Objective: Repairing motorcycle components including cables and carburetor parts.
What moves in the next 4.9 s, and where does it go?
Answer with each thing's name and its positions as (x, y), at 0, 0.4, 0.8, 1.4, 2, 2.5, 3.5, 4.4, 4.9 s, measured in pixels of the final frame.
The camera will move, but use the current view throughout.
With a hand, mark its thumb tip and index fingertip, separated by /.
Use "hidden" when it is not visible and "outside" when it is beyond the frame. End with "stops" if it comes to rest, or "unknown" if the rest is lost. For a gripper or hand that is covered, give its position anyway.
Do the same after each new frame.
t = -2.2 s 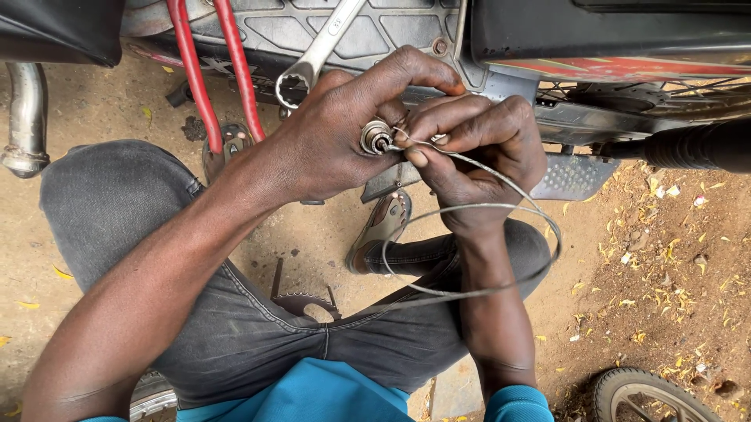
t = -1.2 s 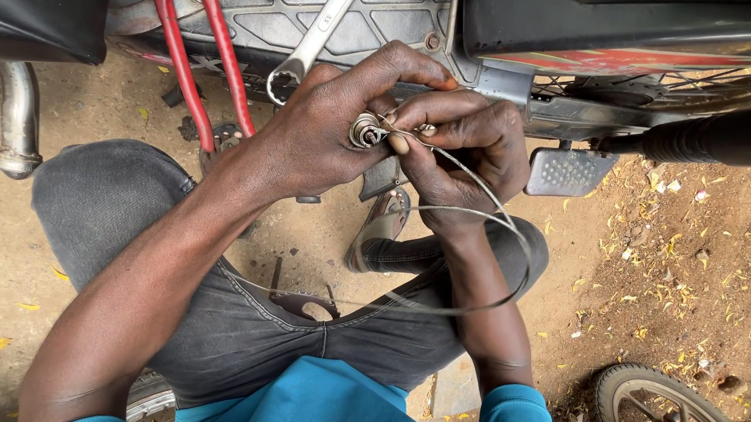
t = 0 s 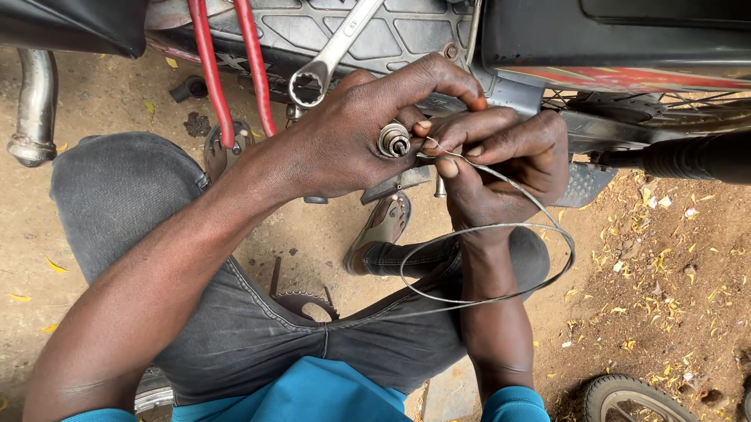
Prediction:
spark plug: (394, 141) (395, 143) (392, 137) (397, 144) (398, 147) (394, 141) (394, 142) (403, 154) (404, 150)
looped steel cable: (493, 240) (487, 239) (474, 247) (473, 240) (470, 242) (464, 246) (461, 253) (466, 237) (471, 242)
left hand: (447, 167)/(469, 111) (447, 176)/(476, 109) (450, 165)/(463, 111) (451, 183)/(470, 117) (452, 180)/(468, 117) (443, 160)/(466, 110) (446, 162)/(471, 109) (445, 167)/(473, 101) (453, 168)/(474, 104)
right hand: (442, 154)/(493, 147) (441, 157)/(490, 150) (430, 142)/(481, 151) (440, 163)/(491, 156) (444, 167)/(487, 162) (430, 147)/(481, 156) (431, 150)/(485, 159) (445, 139)/(493, 144) (447, 157)/(495, 156)

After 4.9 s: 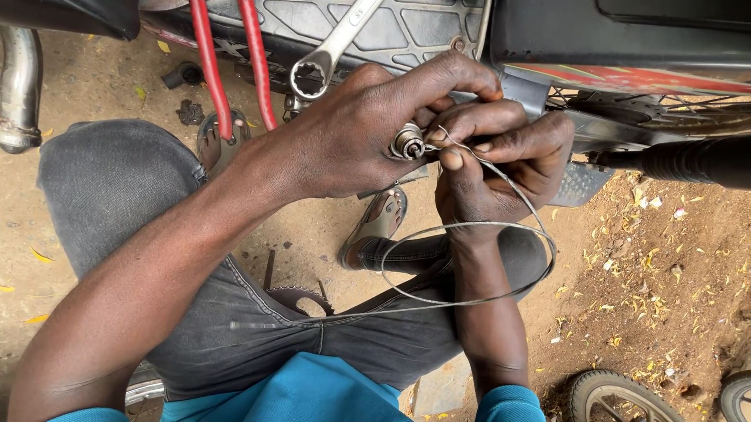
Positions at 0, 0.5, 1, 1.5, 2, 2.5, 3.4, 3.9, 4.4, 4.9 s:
spark plug: (407, 143) (407, 151) (409, 151) (433, 97) (417, 91) (413, 105) (374, 216) (368, 215) (339, 164) (333, 167)
looped steel cable: (475, 240) (468, 237) (473, 241) (486, 234) (488, 233) (478, 227) (406, 249) (290, 210) (361, 123) (348, 125)
left hand: (457, 163)/(483, 96) (440, 170)/(484, 91) (450, 174)/(490, 96) (453, 120)/(470, 63) (447, 106)/(423, 93) (436, 116)/(421, 95) (408, 220)/(386, 211) (400, 221)/(394, 217) (364, 172)/(359, 173) (358, 165)/(355, 172)
right hand: (453, 151)/(502, 151) (442, 142)/(494, 143) (453, 154)/(498, 150) (503, 141)/(543, 147) (481, 136)/(528, 143) (450, 125)/(493, 140) (410, 136)/(418, 132) (388, 135)/(383, 123) (418, 85)/(407, 62) outside

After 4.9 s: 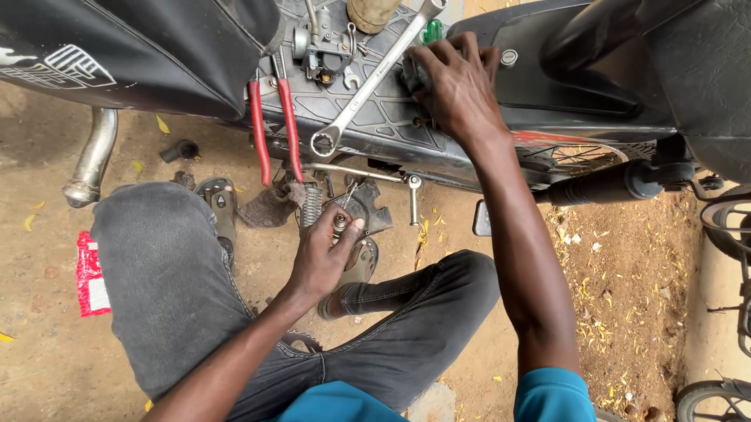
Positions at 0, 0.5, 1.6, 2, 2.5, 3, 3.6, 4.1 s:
spark plug: (339, 224) (341, 222) (336, 215) (368, 219) hidden hidden hidden hidden
looped steel cable: (350, 193) (350, 193) hidden hidden hidden hidden hidden outside
carburetor body: (322, 49) (322, 49) (311, 55) (338, 16) outside (599, 330) outside outside
carburetor float bowl: (413, 73) (403, 95) outside outside outside hidden hidden hidden
left hand: (360, 221)/(355, 227) (361, 220)/(356, 229) (357, 214)/(351, 216) (389, 214)/(373, 215) (428, 244)/(403, 253) (465, 275)/(448, 266) outside outside
right hand: (430, 92)/(414, 47) (395, 100)/(392, 80) (305, 86)/(322, 36) (305, 83)/(324, 17) (350, 107)/(356, 23) (468, 317)/(441, 220) outside outside

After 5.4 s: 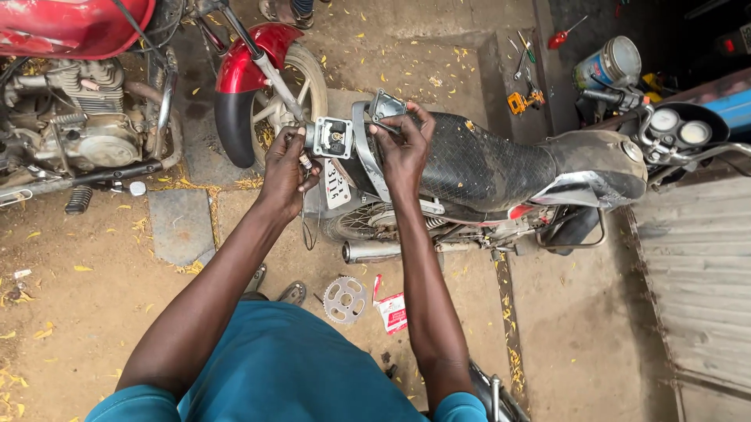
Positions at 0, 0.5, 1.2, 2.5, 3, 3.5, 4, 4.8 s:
spark plug: (305, 162) hidden hidden hidden (295, 219) (297, 222) hidden hidden
looped steel cable: (307, 229) (307, 232) (310, 221) hidden (304, 261) (299, 263) (304, 269) (294, 277)
carburetor body: (332, 138) (328, 140) (330, 124) (379, 49) (389, 67) (393, 42) hidden hidden
carburetor float bowl: (387, 109) (351, 102) (360, 82) (411, 18) (420, 38) (430, 35) (412, 37) (423, 43)
left hand: (300, 130)/(307, 137) (298, 138)/(304, 143) (306, 130)/(314, 132) (289, 180)/(297, 184) (292, 192)/(300, 196) (294, 195)/(302, 200) (295, 204)/(304, 209) (295, 214)/(302, 220)
right hand: (371, 129)/(381, 125) (356, 111)/(353, 106) (363, 92)/(360, 88) (408, 26)/(407, 22) (416, 47)/(415, 43) (419, 39)/(417, 35) (407, 48)/(408, 43) (416, 56)/(440, 40)

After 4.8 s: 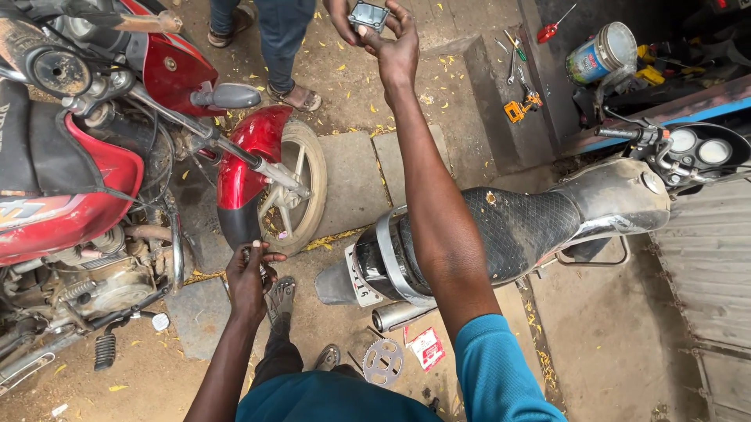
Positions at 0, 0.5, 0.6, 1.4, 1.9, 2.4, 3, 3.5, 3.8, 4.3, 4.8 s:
spark plug: hidden hidden hidden hidden (388, 262) (384, 274) (397, 288) (422, 307) (436, 323) (444, 325) (447, 324)
looped steel cable: (268, 311) (271, 326) (268, 328) (390, 266) (415, 265) (422, 273) (432, 293) (447, 336) (480, 332) (471, 378) (460, 388)
carburetor float bowl: (367, 15) (366, 42) (366, 42) hidden hidden hidden hidden hidden hidden hidden hidden
left hand: (257, 243)/(267, 246) (268, 261)/(277, 266) (274, 265)/(281, 271) (379, 278)/(378, 279) (407, 266)/(408, 265) (403, 279)/(394, 275) (420, 290)/(400, 289) (446, 301)/(423, 306) (462, 317)/(445, 318) (452, 327)/(454, 318) (456, 326)/(458, 315)
right hand: (364, 30)/(393, 2) (370, 77)/(380, 60) (366, 114)/(361, 99) (391, 268)/(384, 265) (435, 259)/(427, 253) (439, 279)/(438, 260) (437, 300)/(444, 290) (452, 339)/(467, 331) (465, 350)/(478, 342) (471, 343)/(479, 337) (475, 337)/(482, 333)

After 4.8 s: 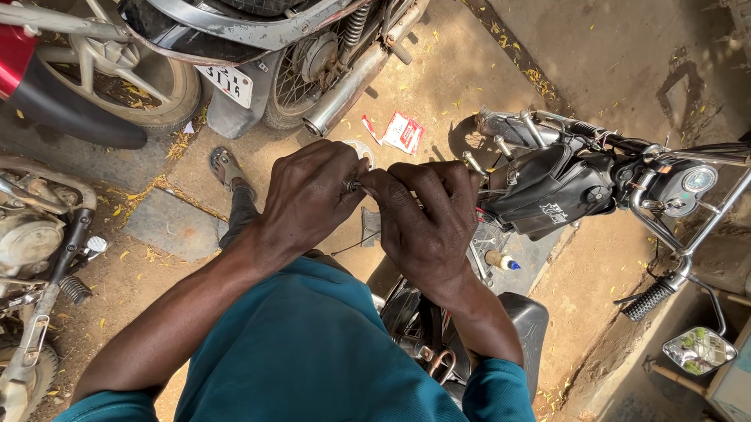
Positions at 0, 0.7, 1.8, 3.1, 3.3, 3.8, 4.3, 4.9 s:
spark plug: (352, 185) (336, 189) (345, 168) (379, 184) (379, 184) (380, 171) stops
looped steel cable: (361, 241) (371, 230) (368, 225) (393, 203) (389, 198) (389, 198) (390, 194) (407, 197)
left hand: (368, 185)/(358, 171) (353, 170)/(337, 179) (355, 184)/(354, 156) (370, 187)/(386, 176) (375, 185)/(385, 187) (381, 178)/(396, 162) (379, 177)/(392, 166) (380, 181)/(392, 171)
right hand: (369, 185)/(368, 175) (380, 184)/(384, 174) (389, 171)/(389, 159) (404, 184)/(410, 178) (396, 187)/(402, 178) (401, 194)/(411, 183) (399, 174)/(408, 172) (391, 182)/(401, 173)

